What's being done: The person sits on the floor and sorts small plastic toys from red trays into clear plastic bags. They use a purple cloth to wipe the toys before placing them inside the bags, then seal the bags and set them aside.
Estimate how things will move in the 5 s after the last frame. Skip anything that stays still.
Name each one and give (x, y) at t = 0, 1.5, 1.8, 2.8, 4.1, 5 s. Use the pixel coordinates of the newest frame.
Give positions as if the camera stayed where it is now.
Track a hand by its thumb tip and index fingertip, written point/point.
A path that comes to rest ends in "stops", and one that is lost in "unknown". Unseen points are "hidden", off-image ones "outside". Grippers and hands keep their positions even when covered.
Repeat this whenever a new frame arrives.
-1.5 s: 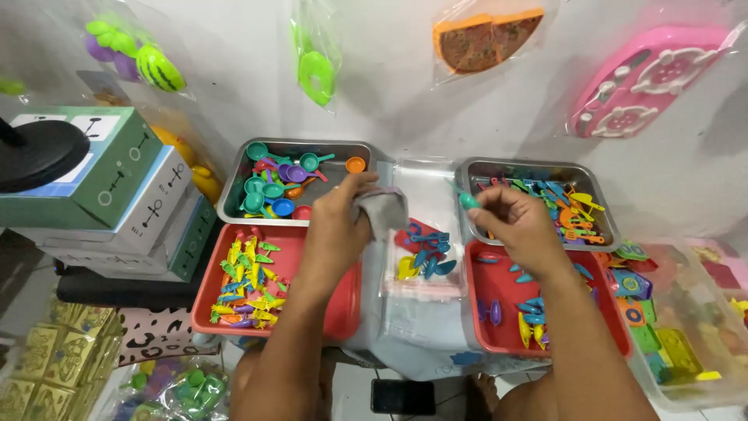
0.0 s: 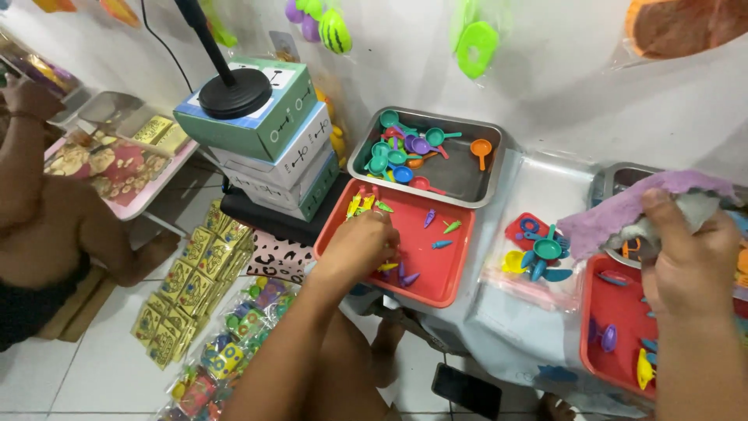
purple and grey cloth: (643, 208) (552, 255) (540, 261) (551, 245) (590, 259) (611, 222)
left hand: (392, 256)/(392, 248) (545, 225)/(546, 218) (545, 231)/(545, 224) (551, 225)/(556, 205) (570, 235)/(602, 208) (550, 234)/(559, 225)
right hand: (656, 200)/(664, 201) (560, 234)/(570, 199) (554, 241)/(576, 202) (546, 227)/(539, 225) (604, 212)/(593, 238) (620, 262)/(693, 260)

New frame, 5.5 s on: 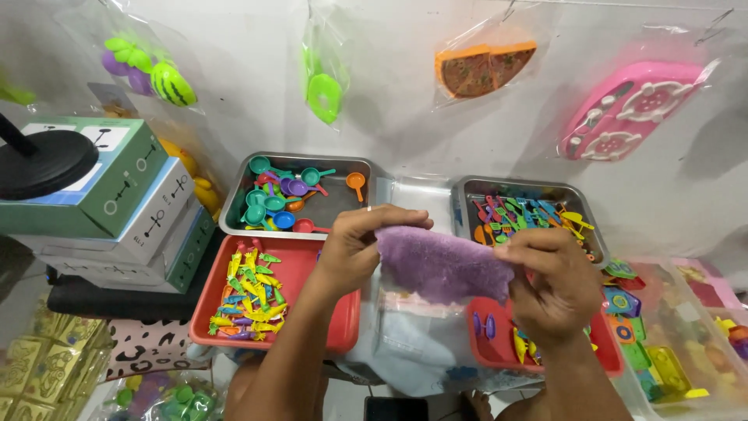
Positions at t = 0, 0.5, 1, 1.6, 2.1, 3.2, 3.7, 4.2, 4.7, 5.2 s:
purple and grey cloth: (444, 264) (445, 262) (455, 259) (420, 261) (489, 191) stops
clear plastic bag: (418, 205) (418, 205) (418, 205) (418, 205) (418, 205) (418, 205) (418, 205) (418, 205) (418, 205) (346, 290)
left hand: (392, 251)/(422, 218) (412, 232)/(421, 228) (418, 227)/(415, 208) (390, 248)/(398, 211) (375, 239)/(381, 226) (416, 340)/(415, 337) (414, 338)/(415, 336) (412, 329)/(412, 328) (416, 318)/(414, 315) (311, 288)/(313, 278)
right hand: (504, 266)/(502, 256) (484, 246)/(496, 227) (505, 230)/(493, 235) (444, 259)/(443, 252) (497, 198)/(512, 177) (406, 284)/(401, 248) (409, 266)/(408, 241) (417, 293)/(392, 261) (425, 273)/(388, 246) (425, 268)/(395, 242)

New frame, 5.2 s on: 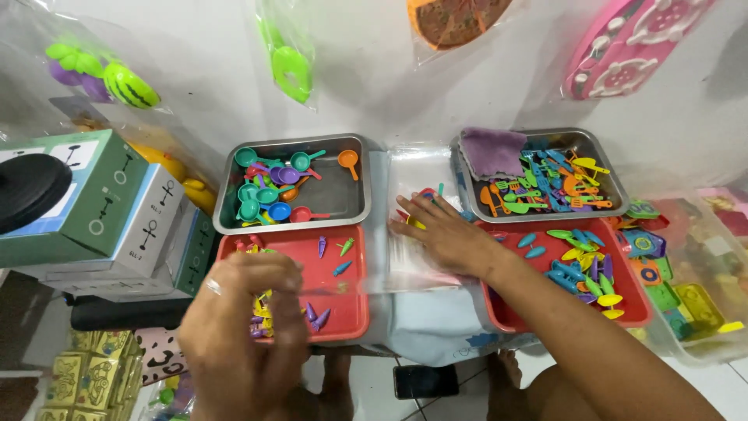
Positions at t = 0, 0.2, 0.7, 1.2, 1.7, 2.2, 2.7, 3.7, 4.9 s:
red toy stove: (425, 196) (425, 196) (425, 196) (425, 196) (425, 196) (425, 196) (425, 196) (418, 204) (507, 167)
clear plastic bag: (339, 287) (321, 230) (377, 209) (390, 205) (401, 230) (392, 209) (372, 212) (338, 216) (393, 206)
left hand: (292, 296)/(292, 286) (287, 224)/(297, 227) (319, 216)/(314, 190) (327, 214)/(319, 188) (385, 252)/(337, 180) (369, 208)/(377, 206) (359, 208)/(360, 204) (338, 197)/(346, 197) (363, 200)/(379, 209)
right hand: (427, 245)/(393, 222) (430, 217)/(407, 214) (471, 233)/(460, 207) (468, 225)/(466, 176) (428, 249)/(424, 210) (420, 250)/(415, 231) (411, 289)/(397, 264) (412, 217)/(424, 180) (539, 139)/(526, 137)

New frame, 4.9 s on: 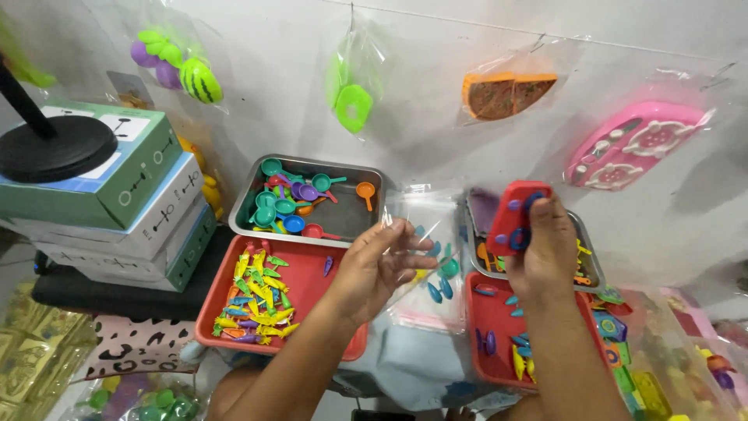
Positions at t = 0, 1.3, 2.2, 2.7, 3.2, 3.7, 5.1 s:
red toy stove: (518, 219) (495, 215) (493, 222) (496, 221) (484, 230) (483, 232) (474, 243)
clear plastic bag: (418, 234) (434, 249) (445, 262) (450, 261) (448, 269) stops
left hand: (393, 224)/(405, 234) (434, 250)/(438, 243) (444, 259)/(446, 249) (443, 256)/(448, 243) (438, 251)/(442, 244) (437, 242)/(440, 251) (432, 243)/(437, 231)
right hand: (549, 200)/(536, 197) (498, 228)/(499, 213) (485, 233)/(490, 213) (484, 229)/(486, 210) (478, 239)/(480, 218) (472, 241)/(476, 208) (460, 245)/(455, 225)

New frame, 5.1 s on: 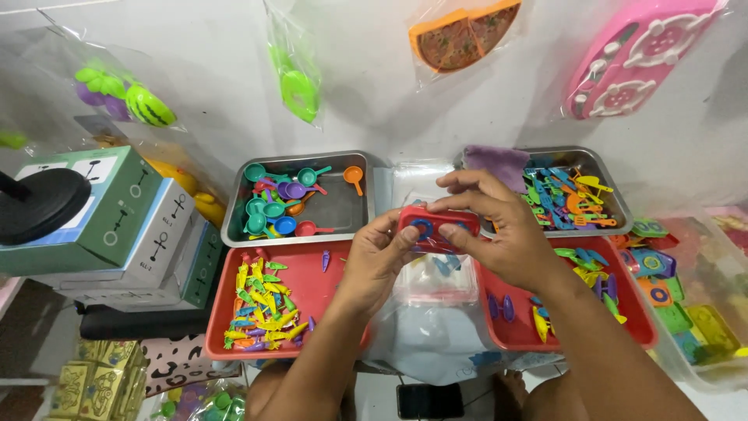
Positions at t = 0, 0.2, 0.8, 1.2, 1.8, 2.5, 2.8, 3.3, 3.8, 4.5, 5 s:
red toy stove: (438, 229) (433, 227) (423, 242) (419, 243) (431, 240) (439, 237) (431, 243) (440, 242) (443, 264) (436, 266) (436, 271)
clear plastic bag: (435, 255) (432, 256) (418, 273) (416, 273) (425, 242) (441, 221) (457, 227) (458, 206) (465, 219) (462, 222) (457, 218)
left hand: (414, 229)/(421, 214) (407, 222)/(416, 208) (401, 219)/(409, 207) (396, 218)/(409, 206) (428, 267)/(421, 206) (430, 255)/(427, 230) (427, 245)/(431, 226) (429, 246)/(431, 218) (439, 275)/(443, 243) (449, 292)/(454, 252) (433, 257)/(440, 250)
right hand: (438, 229)/(429, 207) (445, 225)/(466, 155) (452, 221)/(449, 213) (435, 254)/(433, 216) (449, 232)/(447, 223) (454, 229)/(453, 216) (451, 240)/(449, 231) (458, 224)/(457, 217) (453, 233)/(452, 221) (451, 241)/(453, 231) (440, 241)/(447, 184)

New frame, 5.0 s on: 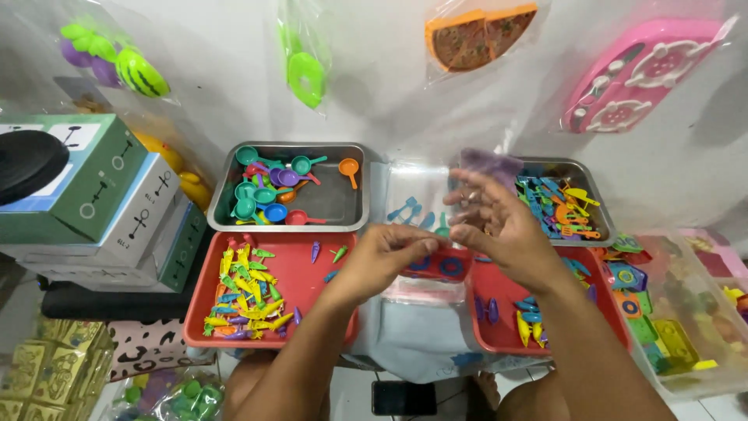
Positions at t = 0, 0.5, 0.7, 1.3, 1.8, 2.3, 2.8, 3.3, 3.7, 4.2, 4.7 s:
red toy stove: (436, 263) (422, 254) (421, 260) (432, 264) (431, 256) (425, 257) (419, 261) (392, 268) (382, 253) (385, 248) hidden
clear plastic bag: (462, 210) (394, 173) (394, 180) (471, 191) (442, 218) (425, 194) (415, 202) (379, 199) (375, 219) (375, 217) (378, 201)
blue toy utensils: (406, 212) (406, 212) (406, 212) (406, 212) (406, 212) (406, 212) (406, 212) (406, 212) (406, 212) (410, 208) (439, 277)
left hand: (434, 248)/(442, 242) (420, 236)/(422, 229) (420, 234)/(420, 223) (428, 246)/(435, 231) (423, 234)/(423, 234) (405, 211)/(413, 214) (418, 253)/(425, 228) (382, 207)/(394, 196) (374, 200)/(385, 192) (374, 200)/(385, 192) (409, 225)/(415, 207)
right hand: (445, 233)/(454, 176) (437, 246)/(431, 230) (435, 244)/(429, 235) (447, 226)/(447, 218) (431, 239)/(430, 210) (435, 247)/(427, 227) (442, 230)/(442, 222) (423, 251)/(416, 228) (453, 218)/(443, 217) (425, 227)/(429, 227) (525, 219)/(503, 214)

